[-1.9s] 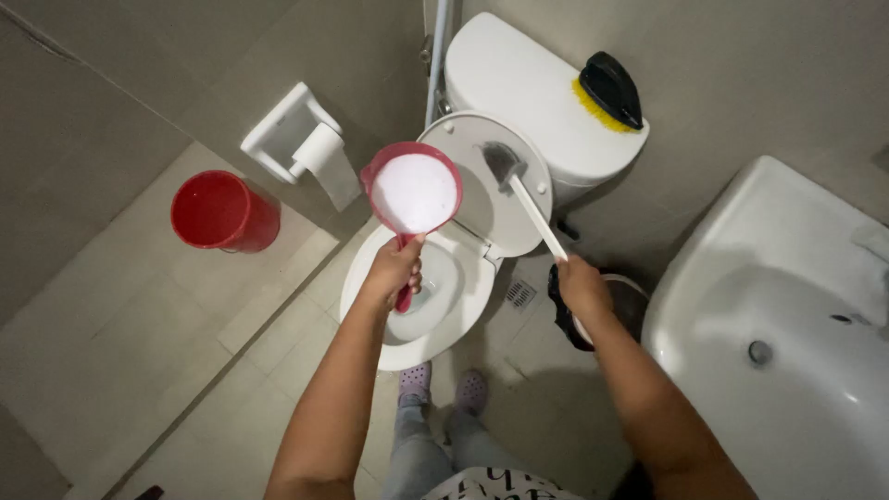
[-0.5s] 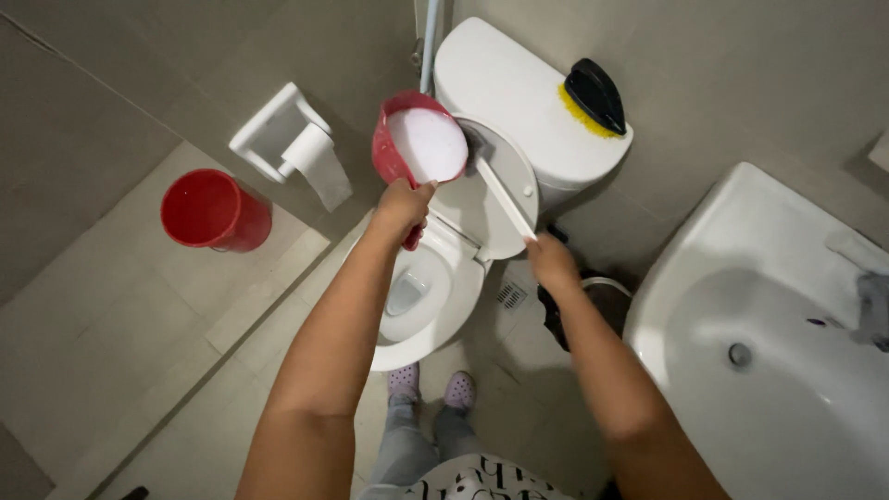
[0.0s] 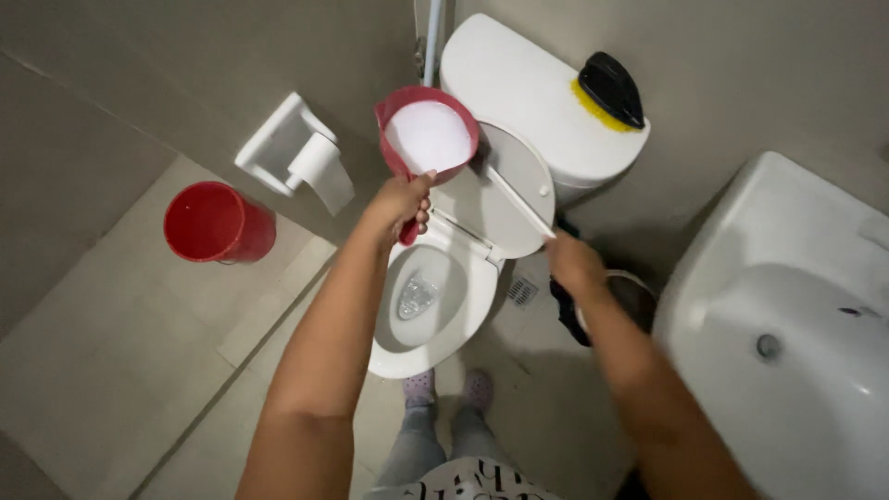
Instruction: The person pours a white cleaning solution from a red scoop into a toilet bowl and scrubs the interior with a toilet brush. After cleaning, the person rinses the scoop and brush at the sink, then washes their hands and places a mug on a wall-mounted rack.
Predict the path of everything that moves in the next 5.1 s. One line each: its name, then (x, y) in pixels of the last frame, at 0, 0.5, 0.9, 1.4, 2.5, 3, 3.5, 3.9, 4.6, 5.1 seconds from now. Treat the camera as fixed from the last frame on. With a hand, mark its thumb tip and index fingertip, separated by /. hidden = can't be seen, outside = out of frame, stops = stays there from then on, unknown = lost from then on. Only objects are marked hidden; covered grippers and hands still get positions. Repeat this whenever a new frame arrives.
red plastic scoop: (426, 142) (372, 173) (338, 208) (339, 212) (366, 239) (384, 250) (411, 232) (434, 220) (466, 241) (436, 259)
white-handled toilet brush: (514, 197) (461, 206) (456, 175) (439, 191) (488, 237) (461, 230) (503, 196) (519, 240) (555, 260) (529, 247)
left hand: (435, 173)/(422, 196) (374, 213)/(375, 224) (342, 245)/(339, 258) (340, 248)/(340, 261) (372, 278)/(371, 288) (391, 290)/(391, 299) (420, 271)/(417, 283) (439, 260)/(437, 269) (469, 281)/(465, 289) (443, 299)/(440, 308)
right hand: (549, 236)/(553, 244) (484, 225)/(493, 233) (490, 213)/(499, 226) (467, 222)/(476, 234) (520, 261)/(525, 266) (485, 245)/(496, 252) (533, 243)/(541, 253) (548, 281)/(551, 287) (582, 311)/(587, 323) (555, 288)/(564, 304)

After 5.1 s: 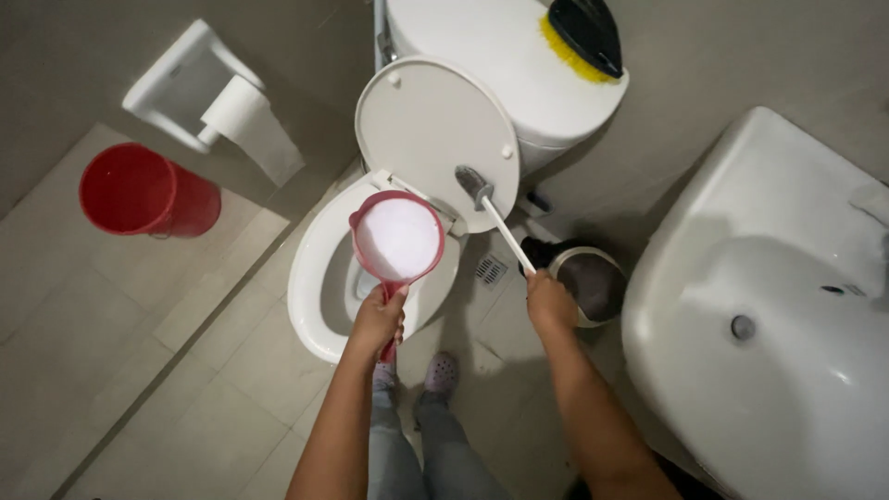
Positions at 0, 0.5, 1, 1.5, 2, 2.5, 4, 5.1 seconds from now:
red plastic scoop: (397, 244) (355, 271) (339, 271) (344, 233) (360, 189) (347, 190) (336, 224) (242, 250)
white-handled toilet brush: (501, 226) (483, 248) (478, 248) (439, 209) (456, 228) (459, 232) (433, 282) (351, 259)
left hand: (406, 289)/(404, 297) (369, 313)/(368, 324) (351, 313)/(352, 324) (349, 274)/(347, 282) (363, 227)/(360, 238) (347, 225)/(344, 237) (335, 260)/(334, 264) (243, 291)/(244, 303)
right hand: (529, 272)/(538, 287) (511, 276)/(516, 286) (513, 279)/(521, 276) (472, 237)/(479, 242) (480, 254)/(489, 262) (484, 261)/(499, 269) (448, 321)/(451, 334) (370, 286)/(383, 298)

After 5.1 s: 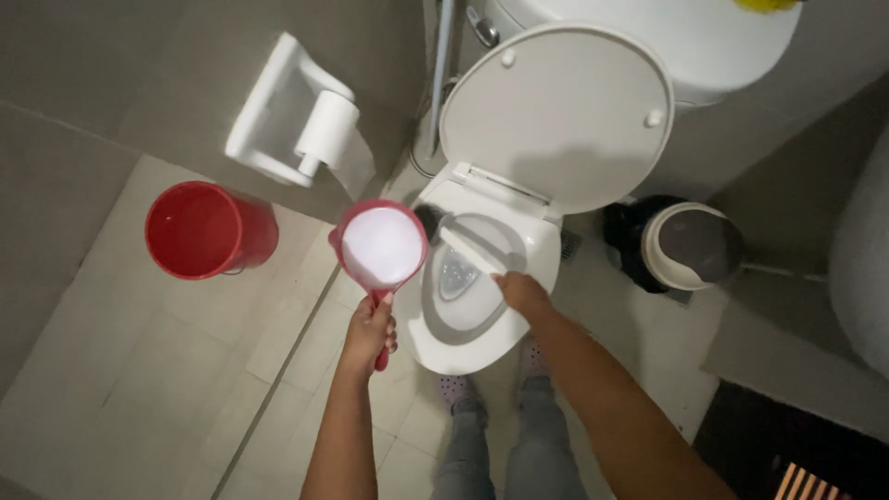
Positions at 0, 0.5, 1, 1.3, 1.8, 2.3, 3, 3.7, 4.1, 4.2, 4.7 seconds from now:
red plastic scoop: (381, 251) (354, 274) (345, 296) (350, 316) (372, 357) (390, 365) (401, 363) (437, 336) (455, 337) (460, 337) (439, 372)
white-handled toilet brush: (467, 247) (459, 236) (464, 231) (441, 283) (460, 299) (475, 266) (497, 235) (603, 246) (596, 257) (611, 269) (562, 353)
left hand: (391, 295)/(390, 308) (367, 319)/(366, 331) (364, 342)/(367, 353) (374, 361)/(377, 374) (405, 399)/(409, 408) (424, 405)/(430, 413) (437, 406)/(440, 417) (467, 385)/(469, 393) (482, 386)/(484, 392) (484, 391)/(484, 397) (454, 426)/(452, 433)
right hand: (494, 272)/(504, 284) (488, 259)/(500, 281) (488, 256)/(500, 268) (474, 293)/(488, 294) (494, 302)/(508, 299) (516, 278)/(534, 276) (527, 266)/(543, 269) (638, 278)/(646, 274) (633, 283)/(643, 293) (640, 294)/(651, 301) (600, 388)/(611, 402)

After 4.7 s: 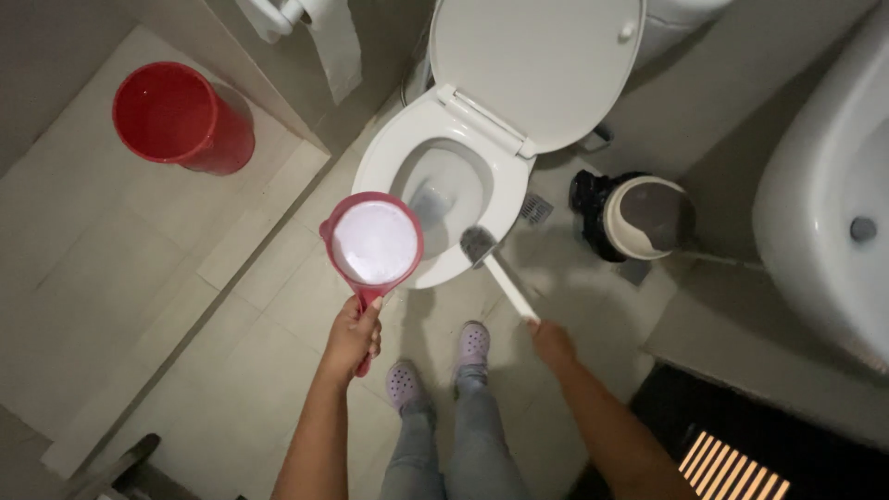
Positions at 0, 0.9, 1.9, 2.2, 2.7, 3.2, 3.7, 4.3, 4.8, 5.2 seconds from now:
red plastic scoop: (374, 249) (279, 280) (304, 279) (315, 268) (323, 238) (342, 200) (374, 156) (387, 146) (358, 187) (338, 222)
white-handled toilet brush: (504, 283) (426, 306) (421, 267) (415, 287) (428, 158) (419, 169) (469, 138) (449, 182) (425, 165) (431, 210)
left hand: (379, 300)/(377, 310) (293, 327)/(295, 337) (321, 328)/(324, 338) (334, 316)/(338, 325) (347, 285)/(351, 294) (363, 246)/(364, 251) (393, 198)/(389, 208) (405, 185)/(400, 193) (377, 228)/(376, 238) (355, 266)/(357, 274)
right hand: (534, 318)/(541, 335) (452, 341)/(457, 353) (450, 290)/(466, 301) (453, 300)/(470, 302) (458, 188)/(472, 193) (451, 192)/(469, 199) (488, 180)/(506, 186) (468, 190)/(482, 195) (455, 194)/(471, 201) (467, 239)/(477, 242)

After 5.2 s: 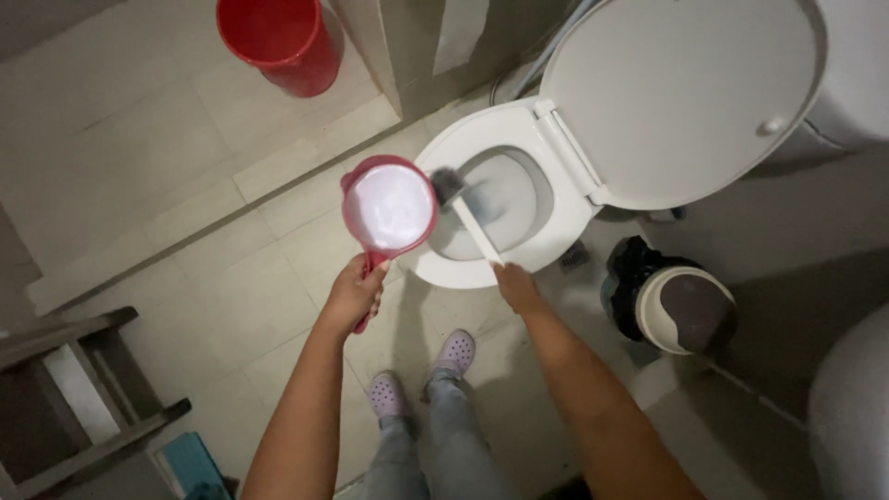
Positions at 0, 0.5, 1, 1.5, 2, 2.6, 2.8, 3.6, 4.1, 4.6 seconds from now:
red plastic scoop: (388, 212) (346, 249) (321, 275) (324, 290) (340, 290) (375, 306) (392, 307) (470, 296) (476, 302) (482, 305)
white-handled toilet brush: (472, 226) (454, 290) (456, 315) (470, 327) (442, 303) (492, 324) (515, 319) (601, 266) (599, 257) (589, 257)
left hand: (387, 262)/(384, 269) (345, 300)/(344, 308) (322, 326)/(320, 335) (321, 344)/(321, 347) (337, 344)/(338, 344) (369, 358)/(368, 359) (384, 359)/(381, 364) (465, 350)/(460, 354) (474, 359)/(469, 356) (480, 360)/(474, 364)
right hand: (495, 268)/(503, 274) (476, 328)/(482, 349) (477, 357)/(483, 368) (490, 371)/(496, 385) (456, 351)/(457, 353) (499, 383)/(502, 371) (535, 362)/(545, 372) (608, 304)/(610, 317) (612, 291)/(616, 301) (596, 295)/(602, 305)

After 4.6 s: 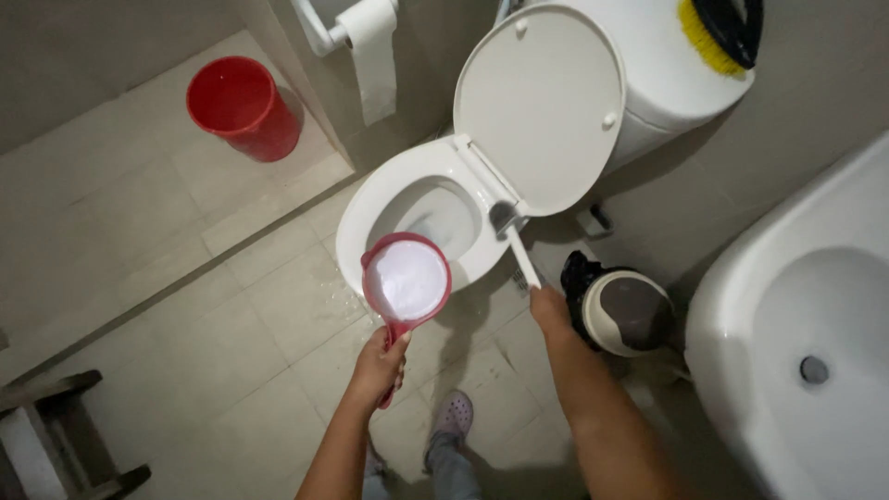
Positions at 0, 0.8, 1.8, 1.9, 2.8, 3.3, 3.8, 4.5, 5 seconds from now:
red plastic scoop: (406, 285) (367, 294) (294, 285) (293, 283) (264, 268) (242, 276) (242, 286) (255, 291) (282, 307)
white-handled toilet brush: (520, 253) (487, 302) (390, 326) (379, 323) (346, 347) (362, 348) (360, 360) (402, 335) (420, 317)
left hand: (407, 333)/(405, 341) (365, 340)/(361, 347) (287, 323)/(279, 332) (286, 321)/(277, 329) (259, 308)/(255, 317) (238, 316)/(234, 326) (237, 327)/(234, 337) (253, 332)/(253, 342) (293, 346)/(294, 358)
right hand: (531, 285)/(541, 296) (502, 339)/(509, 351) (405, 361)/(413, 375) (388, 359)/(399, 373) (355, 384)/(357, 413) (368, 388)/(368, 415) (365, 398)/(365, 424) (424, 362)/(433, 366) (462, 328)/(471, 327)

